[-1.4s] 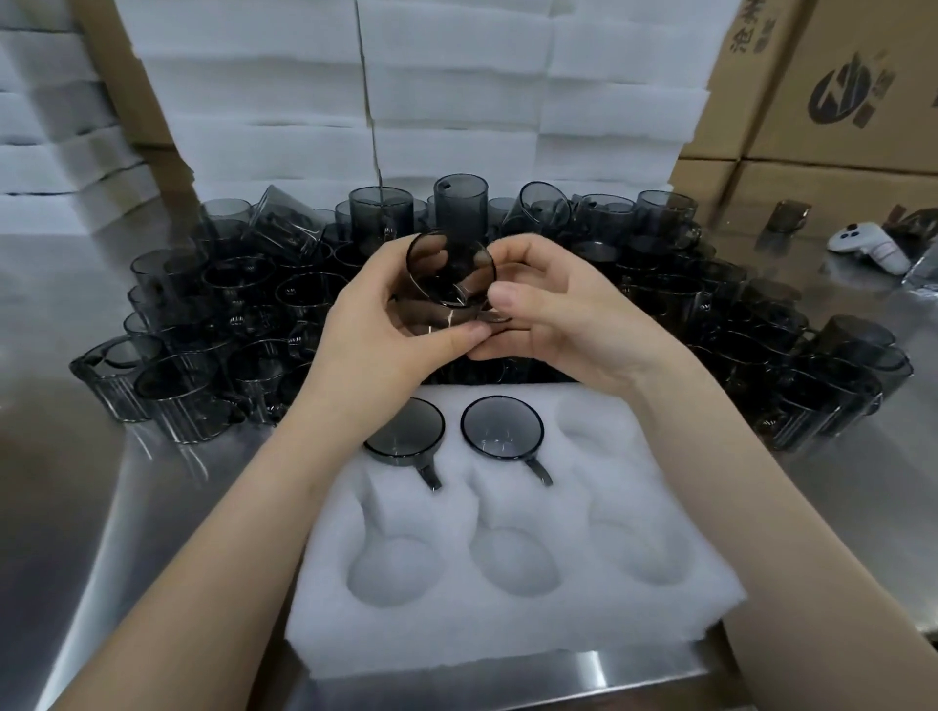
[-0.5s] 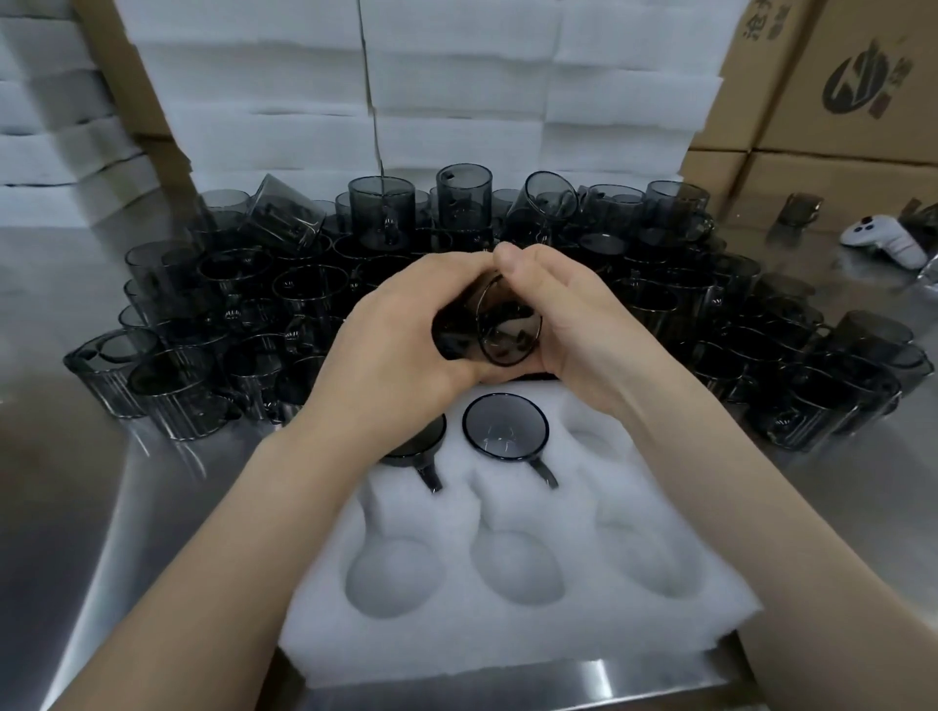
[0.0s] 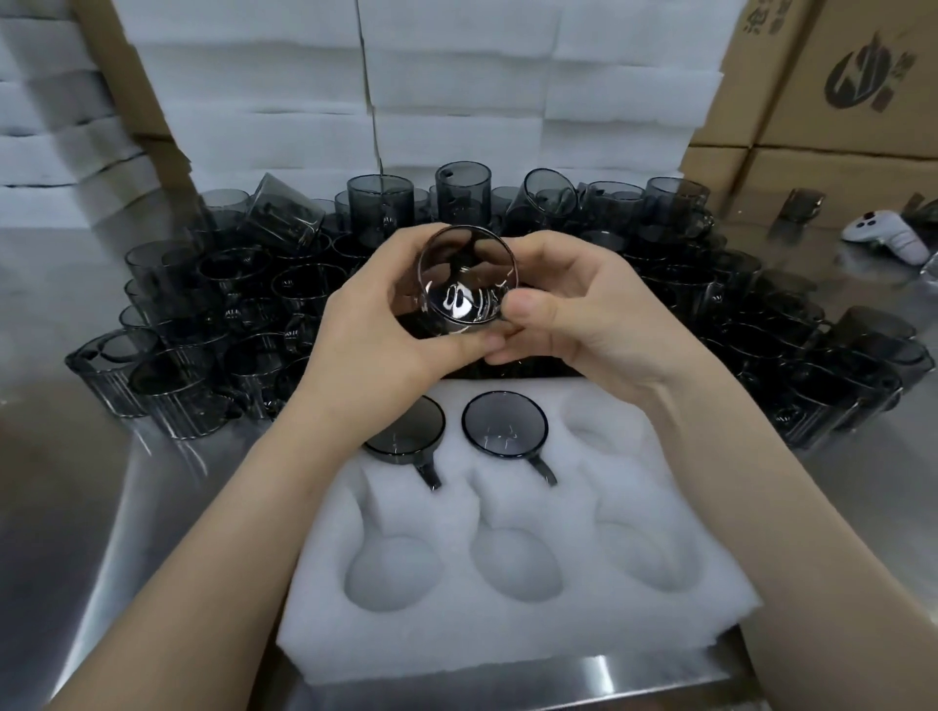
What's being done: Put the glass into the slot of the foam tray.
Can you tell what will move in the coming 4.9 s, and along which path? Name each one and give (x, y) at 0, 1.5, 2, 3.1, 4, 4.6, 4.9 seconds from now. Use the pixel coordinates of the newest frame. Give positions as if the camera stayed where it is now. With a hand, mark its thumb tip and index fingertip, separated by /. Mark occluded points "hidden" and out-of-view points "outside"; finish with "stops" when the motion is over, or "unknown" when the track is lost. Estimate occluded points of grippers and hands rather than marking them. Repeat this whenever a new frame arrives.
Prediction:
smoky gray glass mug: (466, 280) (479, 287) (482, 301) (466, 300) (451, 302) (451, 288) (444, 280)
left hand: (510, 336)/(471, 242) (505, 337)/(477, 234) (503, 352)/(483, 252) (473, 282)/(502, 257) (479, 335)/(470, 213) (504, 317)/(452, 214) (488, 291)/(429, 218)
right hand: (496, 303)/(481, 264) (514, 253)/(491, 231) (498, 252)/(517, 271) (506, 281)/(504, 282) (497, 273)/(496, 333) (499, 276)/(502, 278) (511, 257)/(494, 250)

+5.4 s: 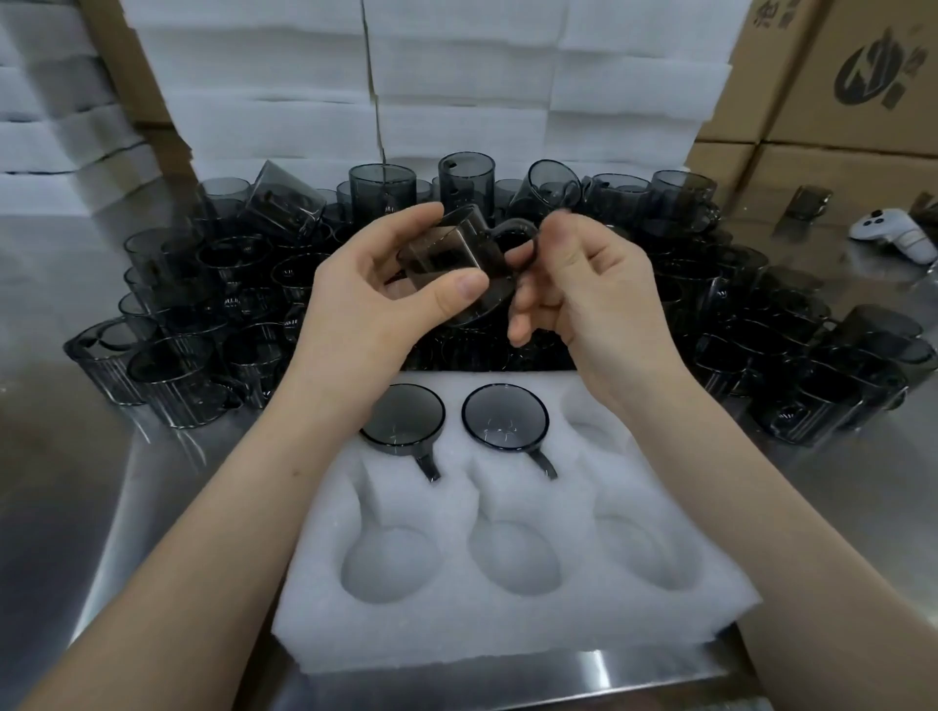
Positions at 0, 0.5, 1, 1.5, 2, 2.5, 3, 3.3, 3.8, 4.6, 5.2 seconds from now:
smoky gray glass mug: (456, 265) (490, 273) (496, 281) (501, 269) (515, 272) (490, 287) (487, 295) (491, 303) (486, 304) (477, 289) (496, 324)
left hand: (493, 283)/(444, 210) (482, 317)/(491, 204) (513, 333)/(505, 221) (497, 332)/(485, 232) (503, 334)/(494, 242) (523, 349)/(491, 197) (523, 341)/(503, 207) (509, 349)/(511, 230) (480, 355)/(483, 195) (491, 351)/(488, 199) (485, 380)/(521, 224)
right hand: (542, 212)/(516, 265) (498, 248)/(481, 217) (530, 226)/(482, 220) (523, 211)/(447, 254) (537, 223)/(476, 244) (491, 260)/(453, 255) (489, 256)/(459, 247) (500, 254)/(463, 256) (486, 255)/(481, 254) (494, 255)/(466, 243) (494, 296)/(472, 242)

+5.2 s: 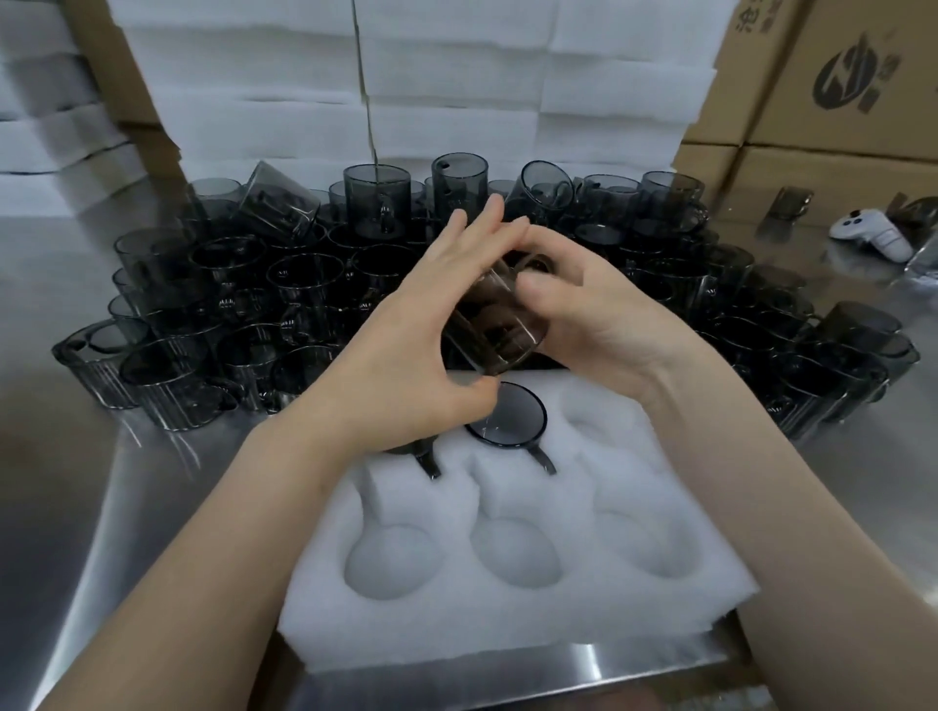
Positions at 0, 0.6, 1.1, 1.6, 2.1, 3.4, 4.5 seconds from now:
smoky gray glass mug: (494, 323) (603, 379) (602, 389) (600, 413) stops
smoky gray glass mug: (539, 194) (539, 194) (539, 194) (539, 194) (539, 194) (478, 185) (473, 283)
left hand: (484, 378)/(518, 223) (449, 316)/(479, 280) (456, 323)/(485, 303) (455, 334)/(483, 328) (436, 332)/(460, 333) (462, 304)/(435, 188) (490, 324)/(492, 218)
right hand: (493, 294)/(469, 242) (573, 373)/(570, 323) (584, 402)/(558, 376) (550, 401)/(506, 352) (554, 273)/(522, 259) (481, 201)/(477, 204) (487, 215)/(460, 230)

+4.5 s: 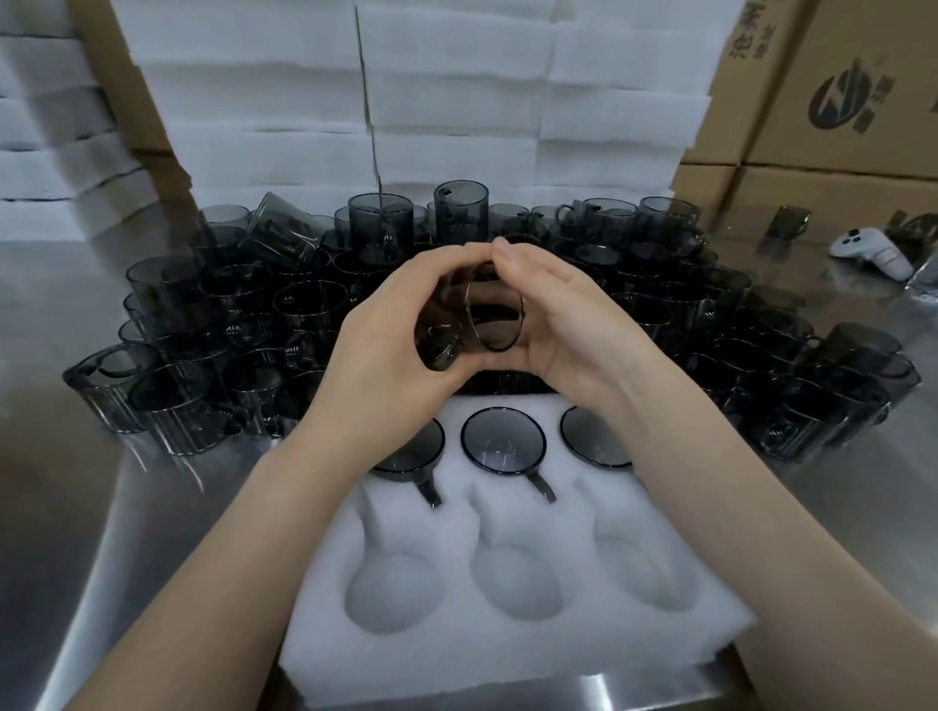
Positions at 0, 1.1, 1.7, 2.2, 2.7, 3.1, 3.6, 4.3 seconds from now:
smoky gray glass mug: (473, 312) (470, 303) (456, 288) (494, 318) (482, 317) (462, 300) (443, 292) (452, 307)
left hand: (490, 351)/(491, 250) (507, 350)/(473, 247) (480, 339)/(445, 251) (506, 377)/(497, 271) (498, 372)/(491, 276) (490, 351)/(460, 262) (476, 338)/(432, 240) (471, 317)/(448, 273)
right hand: (486, 247)/(460, 260) (513, 233)/(466, 262) (475, 306)/(458, 245) (501, 253)/(509, 284) (477, 294)/(493, 282) (511, 248)/(477, 251) (482, 276)/(491, 330) (501, 260)/(492, 311)

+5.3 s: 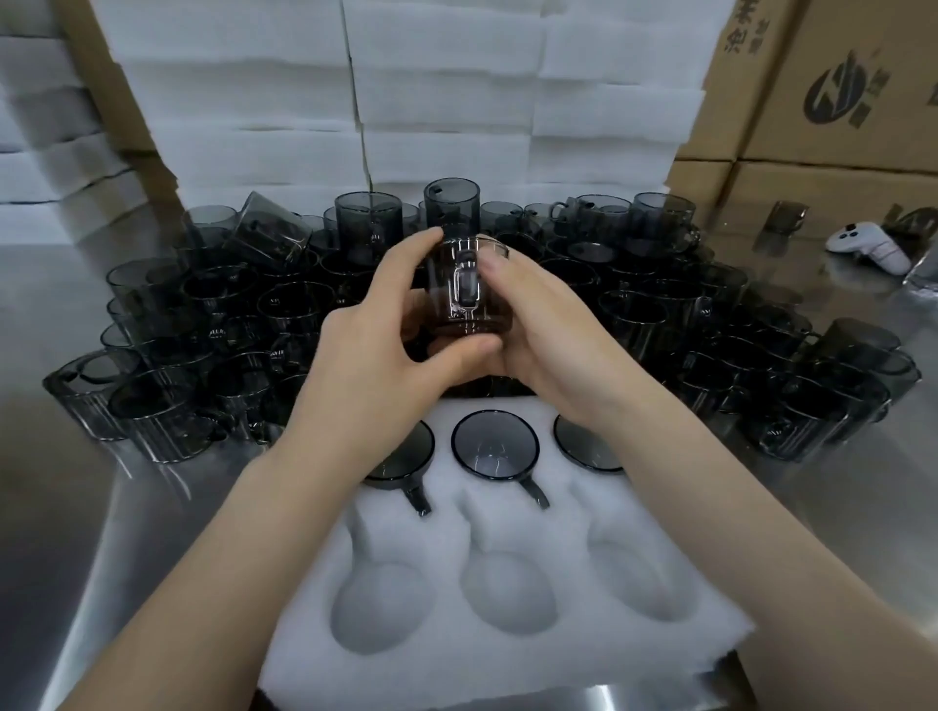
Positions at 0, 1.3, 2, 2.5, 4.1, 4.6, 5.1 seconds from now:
smoky gray glass mug: (467, 289) (505, 271) (495, 281) (486, 273) (380, 517) (382, 537) (384, 557)
left hand: (503, 346)/(450, 230) (531, 321)/(515, 233) (515, 328)/(502, 233) (492, 330)/(478, 207) (374, 307)/(433, 238) (412, 321)/(468, 273) (419, 381)/(448, 374)
right hand: (469, 255)/(434, 262) (543, 223)/(480, 238) (534, 216)/(461, 235) (526, 214)/(431, 250) (456, 537)/(349, 484) unknown

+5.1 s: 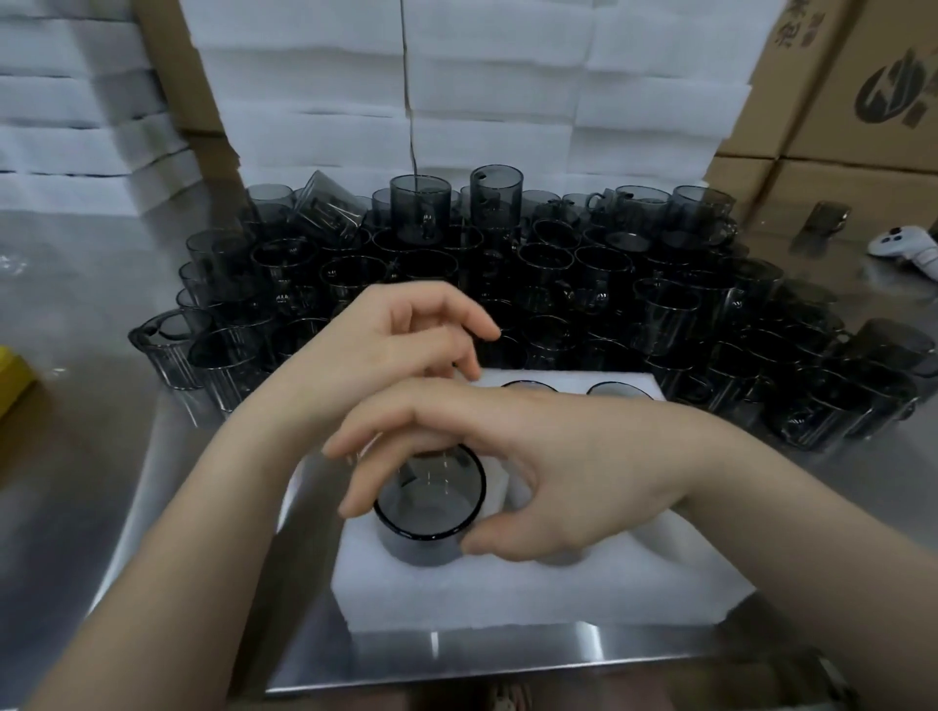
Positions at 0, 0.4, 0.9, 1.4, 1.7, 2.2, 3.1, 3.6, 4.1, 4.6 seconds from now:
smoky gray glass mug: (428, 501) (426, 514) stops
smoky gray glass mug: (421, 208) (421, 208) (421, 208) (421, 208) (421, 202) (491, 232) (519, 275) (511, 273) (514, 250) (521, 256)
left hand: (468, 346)/(494, 342) (470, 371)/(486, 369) (474, 337)/(491, 347) (487, 317)/(514, 317) (481, 300)/(507, 303) (542, 270)/(498, 202) (544, 323)/(519, 221) (535, 313)/(505, 214) (542, 283)/(482, 220) (526, 310)/(502, 229)
right hand: (479, 534)/(384, 444) (434, 548)/(371, 481) (425, 505)/(375, 487) (413, 191)/(465, 160) (406, 205)/(423, 201) (479, 228)/(471, 196) (539, 223)/(548, 256) (504, 283)/(525, 251) (562, 218)/(500, 239) (523, 257)/(517, 208)

